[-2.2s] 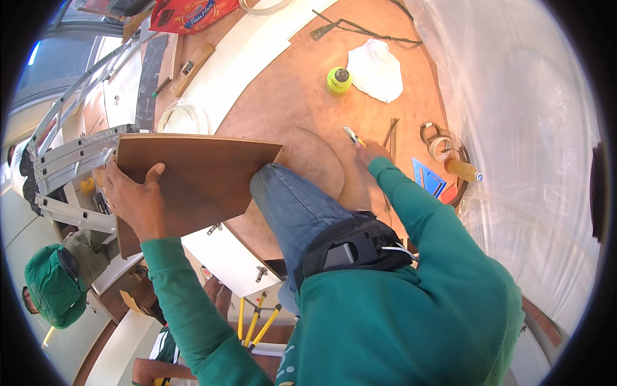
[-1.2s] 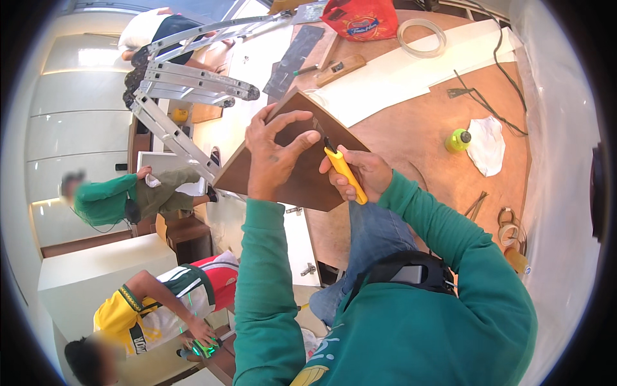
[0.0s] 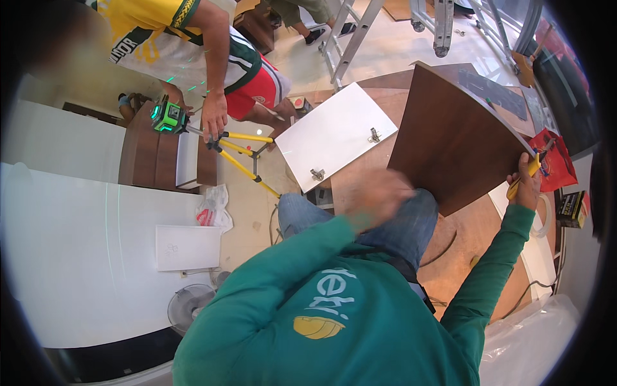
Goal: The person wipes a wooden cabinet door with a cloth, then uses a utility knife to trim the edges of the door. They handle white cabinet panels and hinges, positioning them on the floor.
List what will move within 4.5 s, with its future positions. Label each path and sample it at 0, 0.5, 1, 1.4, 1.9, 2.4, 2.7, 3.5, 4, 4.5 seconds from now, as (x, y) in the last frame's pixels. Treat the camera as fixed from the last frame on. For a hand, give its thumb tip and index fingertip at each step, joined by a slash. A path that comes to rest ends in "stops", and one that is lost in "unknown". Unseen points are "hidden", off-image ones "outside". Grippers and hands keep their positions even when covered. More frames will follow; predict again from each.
brown and white cabinet door with hinges: (455, 143) (456, 145) (454, 145) (460, 143) (518, 138) (520, 170) (525, 172) (556, 169) (542, 207) (501, 223)
yellow utility knife: (526, 172) (523, 173) (525, 173) (524, 164) (559, 209) (575, 231) (578, 236) (572, 276) (583, 256) (561, 273)
left hand: (398, 196)/(400, 190) (254, 257)/(251, 255) (403, 116)/(390, 104) (426, 121)/(420, 109) (495, 98)/(480, 88) (491, 69)/(480, 82) (493, 68)/(482, 77) (556, 123)/(534, 94) (543, 176)/(534, 132) (513, 197)/(505, 156)
right hand: (524, 153)/(523, 153) (521, 152)/(519, 156) (523, 151)/(522, 152) (526, 144)/(522, 148) (568, 195)/(571, 192) (583, 221)/(587, 199) (586, 226)/(591, 203) (578, 255)/(584, 252) (573, 245)/(578, 243) (553, 259)/(555, 260)

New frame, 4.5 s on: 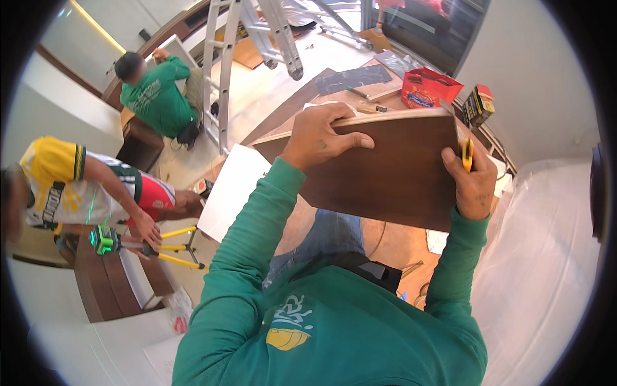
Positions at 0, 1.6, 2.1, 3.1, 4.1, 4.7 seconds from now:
brown and white cabinet door with hinges: (376, 169) (364, 121) (361, 141) (369, 141) (383, 146) (381, 149)
yellow utility knife: (467, 152) (403, 206) (384, 219) (369, 201) (373, 206) (363, 200)
left hand: (371, 144)/(349, 122) (374, 88)/(337, 63) (369, 133)/(342, 113) (367, 136)/(344, 115) (390, 143)/(381, 122) (389, 144)/(378, 123)
right hand: (445, 151)/(454, 151) (399, 193)/(396, 199) (378, 217)/(379, 222) (367, 196)/(369, 187) (370, 207)/(376, 205) (361, 203)/(362, 207)

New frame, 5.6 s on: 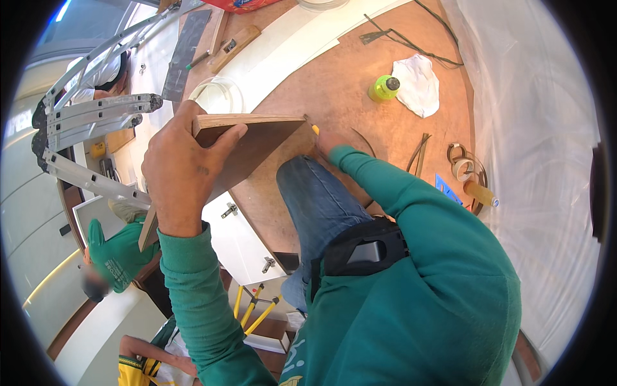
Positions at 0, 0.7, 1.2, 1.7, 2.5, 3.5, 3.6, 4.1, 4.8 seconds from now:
brown and white cabinet door with hinges: (241, 152) (243, 153) (237, 157) (239, 151) (241, 153) (237, 154) (232, 155) (214, 159) (191, 155)
yellow utility knife: (316, 130) (315, 132) (328, 142) (315, 129) (320, 112) (347, 111) (347, 111) (349, 117) (349, 117)
left hand: (239, 128)/(200, 128) (243, 130)/(206, 131) (239, 131)/(204, 131) (244, 129)/(202, 135) (243, 132)/(204, 133) (236, 139)/(200, 130) (219, 158)/(184, 146) (161, 223)/(143, 221) (143, 214)/(130, 209)
right hand: (319, 140)/(323, 140) (320, 141)/(322, 138) (328, 147)/(332, 147) (319, 135)/(323, 134) (323, 121)/(322, 110) (342, 121)/(352, 112) (346, 122)/(356, 110) (299, 123)/(308, 103) (238, 61)/(231, 65)

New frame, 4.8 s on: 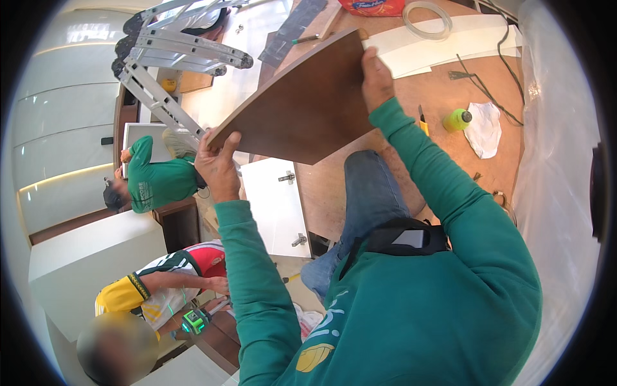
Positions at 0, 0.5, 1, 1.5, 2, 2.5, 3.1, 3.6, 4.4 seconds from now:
brown and white cabinet door with hinges: (299, 104) (246, 77) (261, 54) (288, 86) (335, 115) (338, 125) (354, 115) stops
yellow utility knife: (423, 124) (423, 124) (423, 124) (423, 124) (423, 129) (423, 126) (393, 137) (389, 134) (393, 143)
left hand: (233, 133)/(218, 126) (185, 19)/(168, 35) unknown
right hand: (363, 51)/(351, 52) (256, 143)/(279, 82) (293, 98)/(290, 71) (340, 108)/(333, 81) (417, 146)/(429, 133) (423, 145)/(429, 129) (390, 145)/(395, 144) (389, 142)/(393, 140) (391, 151)/(395, 151)

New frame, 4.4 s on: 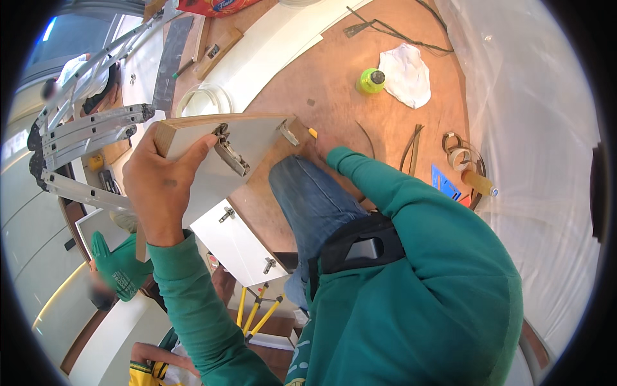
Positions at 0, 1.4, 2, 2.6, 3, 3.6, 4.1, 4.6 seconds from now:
brown and white cabinet door with hinges: (222, 164) (220, 164) (217, 162) (213, 158) (217, 164) (216, 167) (226, 177) (216, 165)
yellow utility knife: (312, 133) (308, 127) (306, 127) (313, 131) (310, 126) (310, 130) (329, 103) (337, 101)
left hand: (210, 141)/(180, 134) (216, 142)/(180, 136) (212, 138)/(178, 133) (211, 137)/(181, 128) (213, 142)/(177, 127) (213, 141)/(182, 131) (235, 168)/(195, 167) (211, 164)/(178, 164)
right hand: (314, 141)/(319, 138) (311, 141)/(318, 134) (312, 136)/(316, 131) (318, 142)/(321, 138) (315, 135)/(320, 131) (316, 139)/(320, 136) (332, 119)/(338, 104) (303, 121)/(293, 109)

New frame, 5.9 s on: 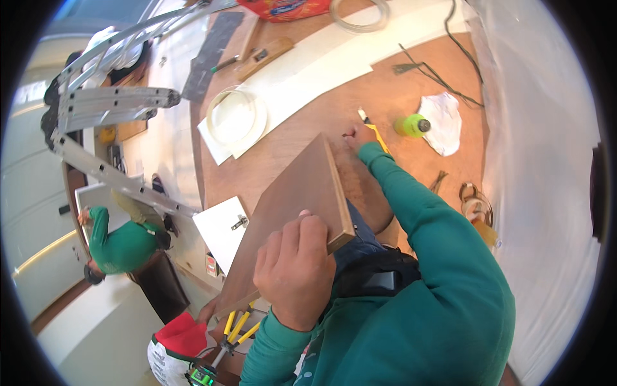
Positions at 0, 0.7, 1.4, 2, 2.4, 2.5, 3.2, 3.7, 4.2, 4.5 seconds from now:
brown and white cabinet door with hinges: (289, 212) (260, 217) (247, 177) (222, 199) (222, 203) (225, 196) (236, 198) (260, 191) (247, 176) (249, 190)
small brown edge banding scrap: (346, 136) (269, 60) hidden hidden hidden hidden hidden hidden hidden hidden
left hand: (312, 224)/(317, 233) (297, 206)/(290, 204) (239, 168)/(202, 161) (173, 228)/(148, 225) (181, 233)/(155, 231) (183, 227)/(157, 224) (209, 217)/(182, 220) (220, 200)/(192, 202) (183, 186)/(165, 169) (193, 200)/(186, 183)
right hand: (351, 136)/(351, 131) (271, 63)/(272, 64) (332, 149)/(328, 137) (315, 147)/(308, 129) (316, 147)/(310, 134) (318, 142)/(312, 134) (320, 130)/(318, 120) (229, 185)/(230, 105) (465, 226)/(455, 227) (448, 189)/(448, 171)

